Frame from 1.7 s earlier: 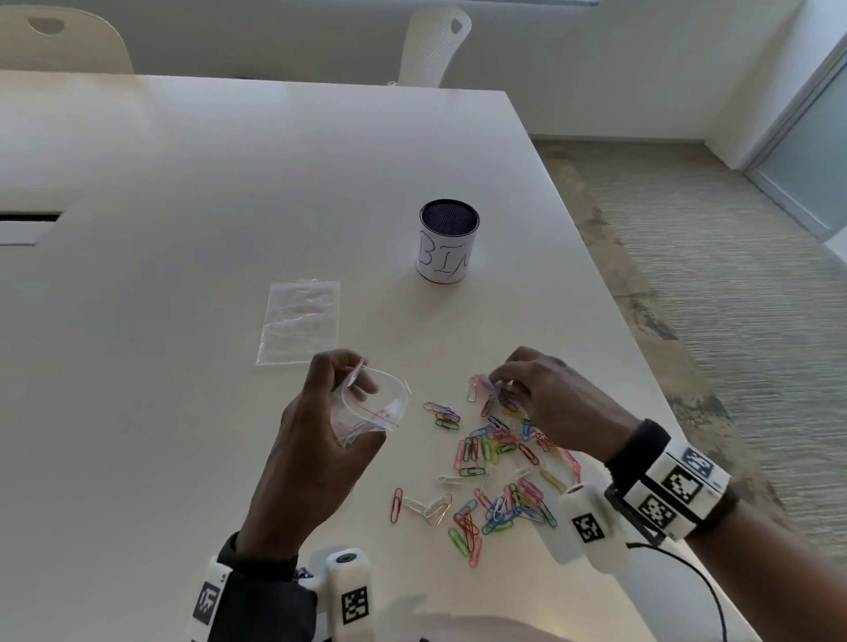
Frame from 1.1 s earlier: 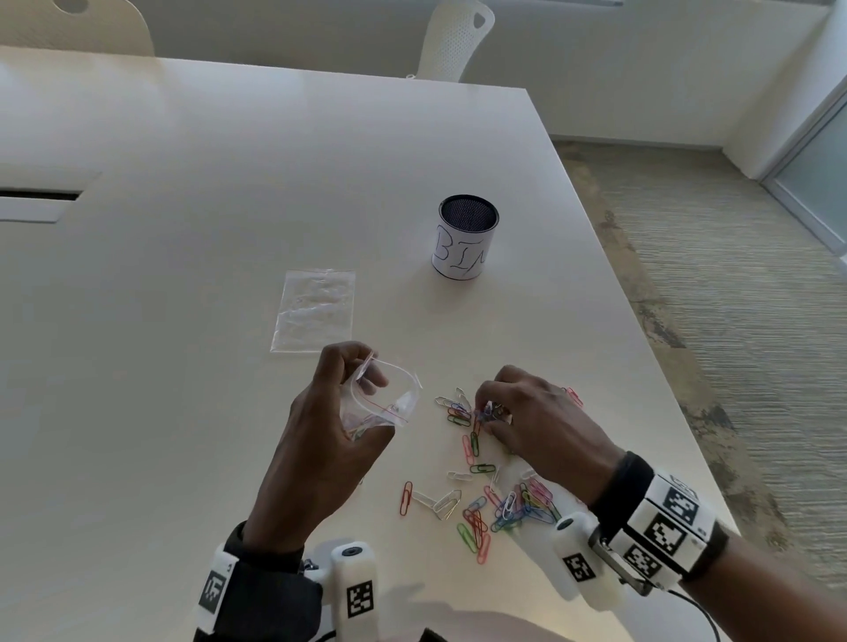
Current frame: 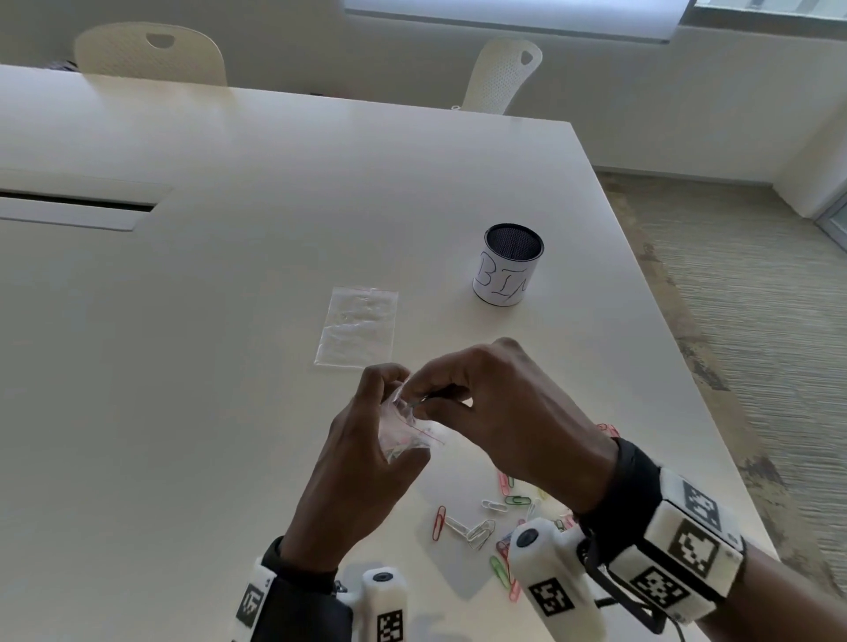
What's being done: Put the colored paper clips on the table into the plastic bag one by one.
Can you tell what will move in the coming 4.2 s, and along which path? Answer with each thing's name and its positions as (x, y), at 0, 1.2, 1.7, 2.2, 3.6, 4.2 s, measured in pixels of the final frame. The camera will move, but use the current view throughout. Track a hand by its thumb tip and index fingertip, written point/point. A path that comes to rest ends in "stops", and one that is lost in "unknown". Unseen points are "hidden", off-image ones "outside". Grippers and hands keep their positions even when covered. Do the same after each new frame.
clear zip plastic bag: (402, 428) (419, 421) stops
bunch of colored paper clips: (506, 523) (534, 522) (537, 529) (540, 535) (526, 522) (565, 484)
right hand: (417, 408)/(403, 400) (494, 486)/(490, 449) (504, 509)/(476, 464) (513, 471)/(502, 479) (463, 373)/(455, 367) (457, 541)/(431, 534)

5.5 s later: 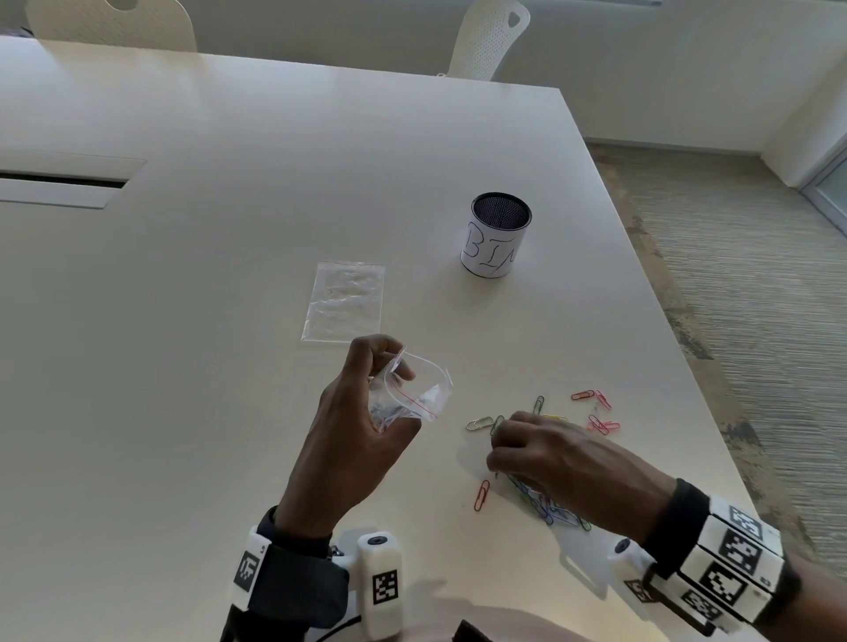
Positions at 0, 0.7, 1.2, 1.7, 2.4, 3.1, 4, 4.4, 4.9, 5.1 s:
clear zip plastic bag: (410, 390) (408, 392) (400, 397) (401, 391) (441, 415) (444, 419) (430, 411) stops
left hand: (412, 415)/(400, 361) (413, 416)/(401, 362) (410, 415)/(398, 359) (444, 415)/(408, 352) (455, 436)/(443, 387) (457, 438)/(448, 390) (451, 427)/(436, 374) (448, 432)/(438, 377) stops
right hand: (503, 479)/(489, 475) (445, 365)/(443, 357) (416, 360)/(408, 356) (419, 419)/(426, 418) (583, 452)/(589, 382) (539, 446)/(533, 432) (459, 394)/(454, 380) (457, 392)/(444, 386) (501, 404)/(471, 394) (509, 430)/(468, 422)

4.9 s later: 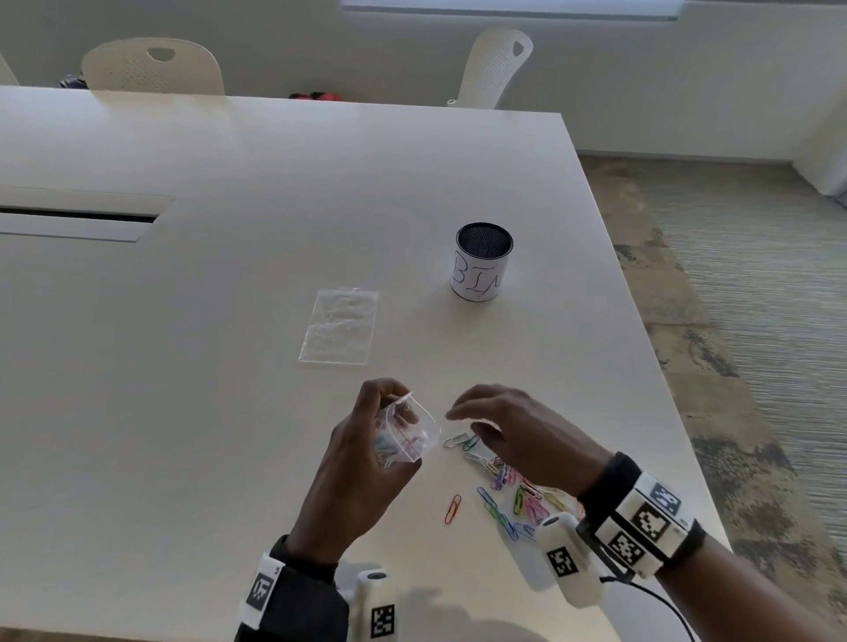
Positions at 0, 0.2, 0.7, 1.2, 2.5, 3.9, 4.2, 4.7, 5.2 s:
right hand: (472, 424)/(445, 414) (480, 448)/(443, 440) (498, 484)/(482, 468) (493, 465)/(481, 470) (438, 396)/(427, 389) (503, 493)/(505, 453) (522, 467)/(509, 475) (512, 441)/(505, 436) (427, 422)/(418, 418)

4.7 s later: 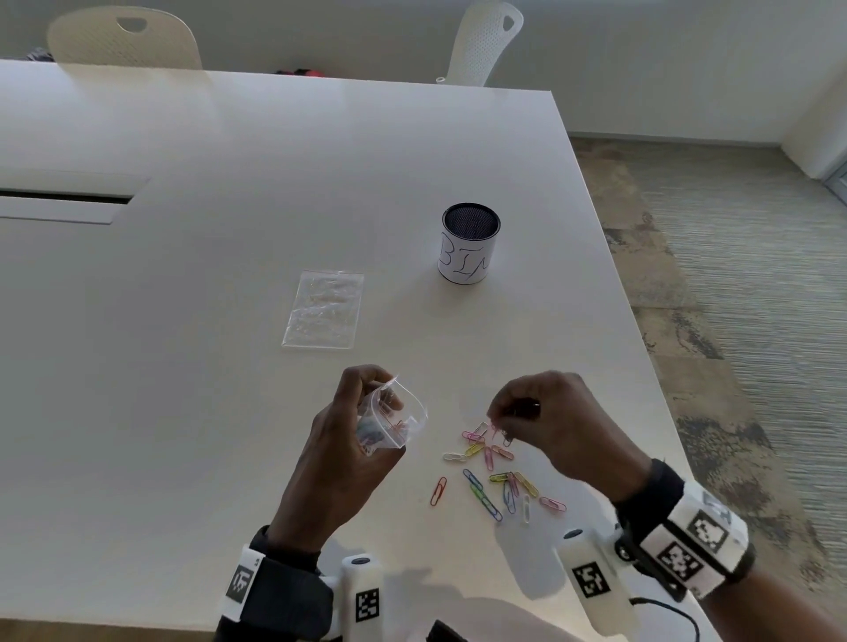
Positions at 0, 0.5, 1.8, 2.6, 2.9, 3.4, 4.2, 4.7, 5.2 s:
bunch of colored paper clips: (500, 474) (500, 474) (500, 474) (488, 474) (484, 475) (471, 458) (475, 467) (475, 467) (480, 454)
right hand: (497, 423)/(490, 418) (410, 405)/(402, 401) (485, 440)/(462, 441) (493, 490)/(497, 444) (475, 512)/(458, 438) (496, 456)/(478, 464) (403, 414)/(392, 404) (458, 378)/(454, 373) (499, 487)/(483, 430)

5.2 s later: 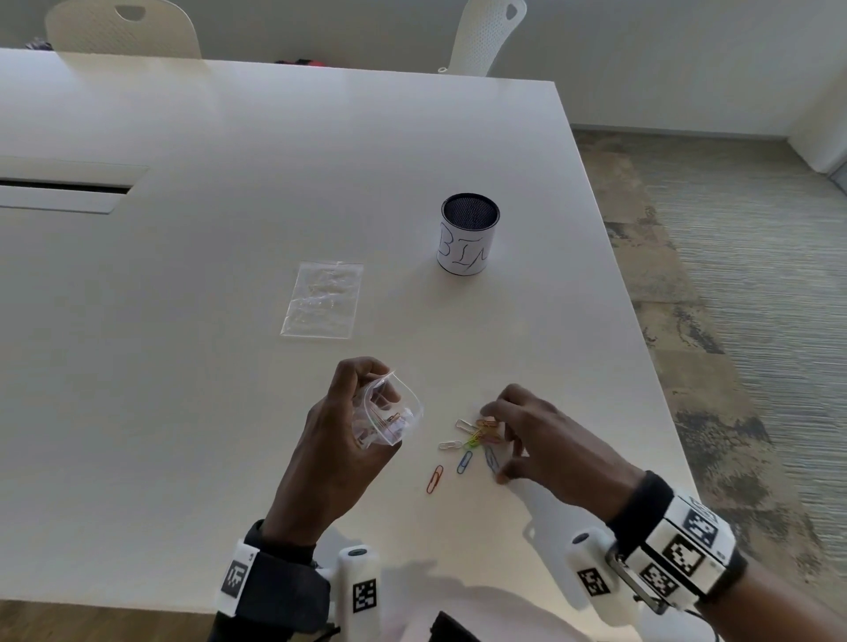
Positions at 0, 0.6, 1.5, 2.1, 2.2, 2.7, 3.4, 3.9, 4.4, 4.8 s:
bunch of colored paper clips: (476, 442) (453, 447) (467, 456) (467, 456) (467, 456) (470, 449) (453, 442) (453, 446) (449, 448) (431, 431)
right hand: (495, 476)/(480, 419) (454, 463)/(451, 451) (462, 403)/(470, 397) (404, 385)/(403, 386) (436, 379)/(440, 374) (467, 465)/(459, 442) (442, 458)/(444, 444) (445, 450)/(446, 447) (451, 444)/(444, 450) (456, 439)/(458, 442)

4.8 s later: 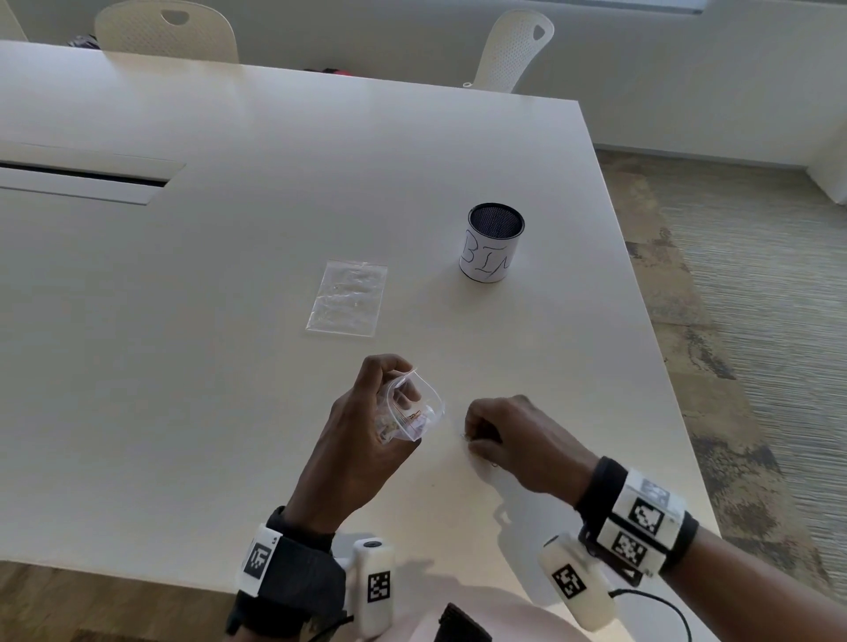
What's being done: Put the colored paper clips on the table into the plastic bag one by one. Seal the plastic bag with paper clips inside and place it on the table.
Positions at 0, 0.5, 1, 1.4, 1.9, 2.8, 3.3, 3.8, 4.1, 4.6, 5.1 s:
clear zip plastic bag: (408, 408) (403, 410) (404, 409) (411, 407) (415, 406) (411, 405) (397, 404) (398, 420) (409, 425) (457, 381) (487, 393)
bunch of colored paper clips: (453, 428) (428, 395) (416, 402) (415, 417) (418, 415) (415, 413) (396, 417) (395, 437) (409, 438) (457, 391) (493, 406)
yellow paper clip: (514, 465) (514, 465) (514, 465) (514, 465) (480, 443) (479, 390) hidden hidden hidden hidden hidden
left hand: (422, 428)/(409, 376) (427, 428)/(410, 378) (423, 426)/(408, 377) (426, 423)/(411, 375) (430, 425)/(416, 373) (426, 424)/(414, 373) (421, 428)/(406, 367) (382, 366)/(414, 353) (408, 376)/(416, 372) (418, 350)/(415, 355) (469, 387)/(470, 365)
right hand: (474, 440)/(477, 442) (428, 394)/(436, 388) (431, 395)/(417, 387) (462, 376)/(457, 376) (483, 449)/(475, 444) (481, 395)/(476, 400) (396, 448)/(409, 431) (418, 412)/(418, 413) (429, 413)/(427, 411) (498, 372)/(510, 369) (512, 380)/(519, 358)

